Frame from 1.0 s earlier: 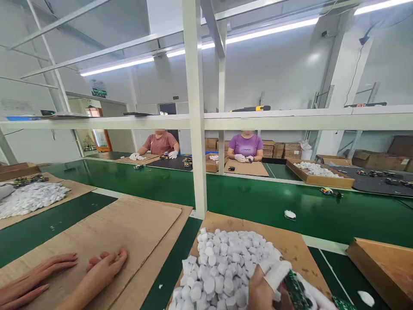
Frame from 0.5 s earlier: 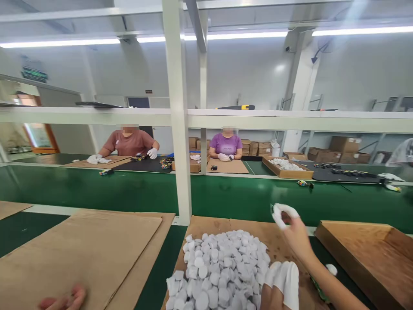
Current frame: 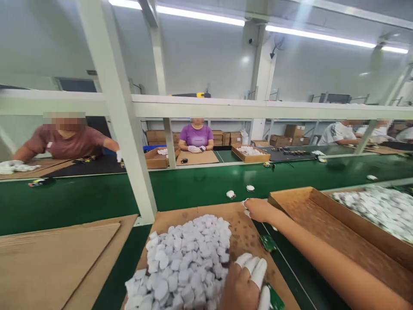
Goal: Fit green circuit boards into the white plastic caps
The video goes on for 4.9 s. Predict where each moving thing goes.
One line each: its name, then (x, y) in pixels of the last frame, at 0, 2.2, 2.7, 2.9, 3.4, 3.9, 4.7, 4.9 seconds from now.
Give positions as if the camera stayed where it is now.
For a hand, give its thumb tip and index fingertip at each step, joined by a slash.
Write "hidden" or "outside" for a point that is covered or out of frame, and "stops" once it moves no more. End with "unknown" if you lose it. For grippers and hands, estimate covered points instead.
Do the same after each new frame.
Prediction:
green circuit board: (274, 298) hidden hidden hidden (259, 282) (227, 235) (228, 241) (235, 248)
white plastic cap: hidden hidden hidden hidden (246, 236) (243, 246) (244, 239) (250, 233)
left hand: (264, 294)/(268, 266) outside outside/(285, 300) (269, 304)/(280, 292) (256, 296)/(268, 274) (221, 233)/(222, 229) (222, 230)/(236, 236) (228, 233)/(239, 241)
right hand: (249, 212)/(246, 211) (239, 259)/(233, 253) (236, 243)/(231, 239) (237, 239)/(231, 239) (237, 241)/(239, 225) (245, 234)/(241, 242) (249, 230)/(243, 229) (250, 231)/(245, 225)

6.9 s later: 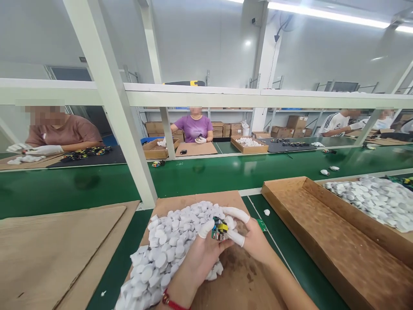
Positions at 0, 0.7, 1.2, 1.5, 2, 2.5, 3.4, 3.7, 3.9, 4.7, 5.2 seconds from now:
green circuit board: (220, 228) (214, 228) (215, 242) (216, 243) (226, 265) (226, 257) (226, 251) (223, 255) (225, 256) (228, 261) (231, 260)
white plastic cap: (230, 223) (225, 218) (227, 243) (224, 245) (236, 273) (232, 263) (233, 255) (229, 252) (232, 261) (233, 266) hidden
left hand: (218, 220)/(224, 212) (209, 223)/(215, 219) (214, 245)/(226, 232) (215, 246)/(226, 234) (222, 288)/(233, 240) (229, 267)/(232, 246) (230, 256)/(237, 249) (225, 254)/(232, 249) (229, 265)/(234, 249) (240, 277)/(231, 274) (236, 280)/(229, 268)
right hand: (228, 231)/(223, 210) (226, 223)/(224, 207) (232, 248)/(223, 234) (229, 259)/(222, 238) (250, 286)/(224, 273) (229, 275)/(222, 268) (224, 278)/(218, 266) (232, 272)/(212, 253) (230, 287)/(215, 264) (236, 284)/(223, 276) (231, 284)/(224, 279)

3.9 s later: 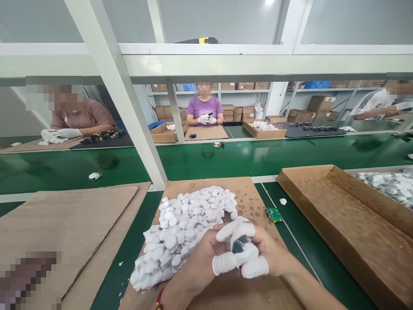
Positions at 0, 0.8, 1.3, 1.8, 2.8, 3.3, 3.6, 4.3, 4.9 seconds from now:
green circuit board: (238, 248) (242, 255) (245, 253) (244, 256) (236, 250) (237, 252) (239, 258) (231, 255) (235, 258)
white plastic cap: (247, 254) (248, 261) hidden hidden (238, 245) (239, 246) (242, 250) (233, 245) (238, 248)
left hand: (244, 259)/(248, 240) (256, 272)/(244, 267) (252, 276)/(242, 260) (250, 278)/(245, 264) (237, 240)/(250, 229) (236, 243)/(245, 227) (239, 258)/(243, 231) (227, 235)/(239, 259) (227, 241)/(241, 235)
right hand: (245, 285)/(227, 255) (254, 286)/(237, 271) (248, 284)/(238, 273) (251, 269)/(238, 276) (239, 237)/(222, 240) (240, 246)/(221, 240) (246, 274)/(226, 254) (242, 255)/(222, 255) (251, 274)/(229, 256)

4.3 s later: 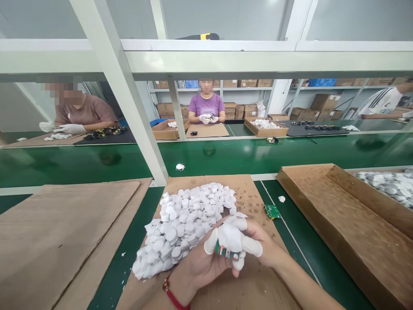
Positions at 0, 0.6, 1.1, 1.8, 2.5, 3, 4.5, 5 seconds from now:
green circuit board: hidden (233, 249) hidden hidden hidden hidden hidden (239, 193)
white plastic cap: (230, 238) (235, 240) hidden hidden hidden hidden hidden (243, 188)
left hand: (224, 229)/(236, 251) (224, 234)/(238, 229) (231, 236)/(242, 226) (233, 235)/(245, 227) (243, 240)/(244, 239) (218, 212)/(229, 244) (220, 213)/(230, 228) (211, 210)/(228, 200)
right hand: (238, 247)/(220, 247) (246, 265)/(226, 248) (256, 234)/(221, 236) (234, 261)/(217, 236) (232, 256)/(218, 242) (233, 259)/(219, 210) (223, 235)/(219, 206) (234, 199)/(232, 183)

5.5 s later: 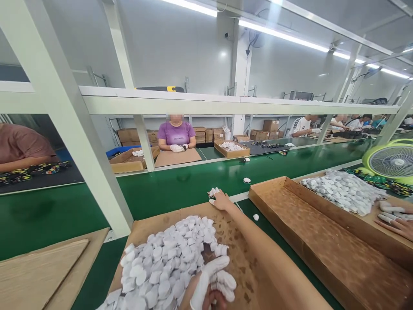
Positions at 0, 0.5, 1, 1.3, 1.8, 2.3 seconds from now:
green circuit board: (213, 195) (244, 201) stops
white plastic cap: (214, 191) (244, 199) stops
green circuit board: (252, 236) (252, 235) (223, 287) outside outside (223, 285)
white plastic cap: hidden hidden hidden hidden (218, 249) (223, 241)
right hand: (210, 200)/(211, 195) (261, 243)/(243, 228) (237, 291)/(217, 271) (219, 261)/(223, 252) (227, 258)/(218, 258) (226, 242)/(226, 238)

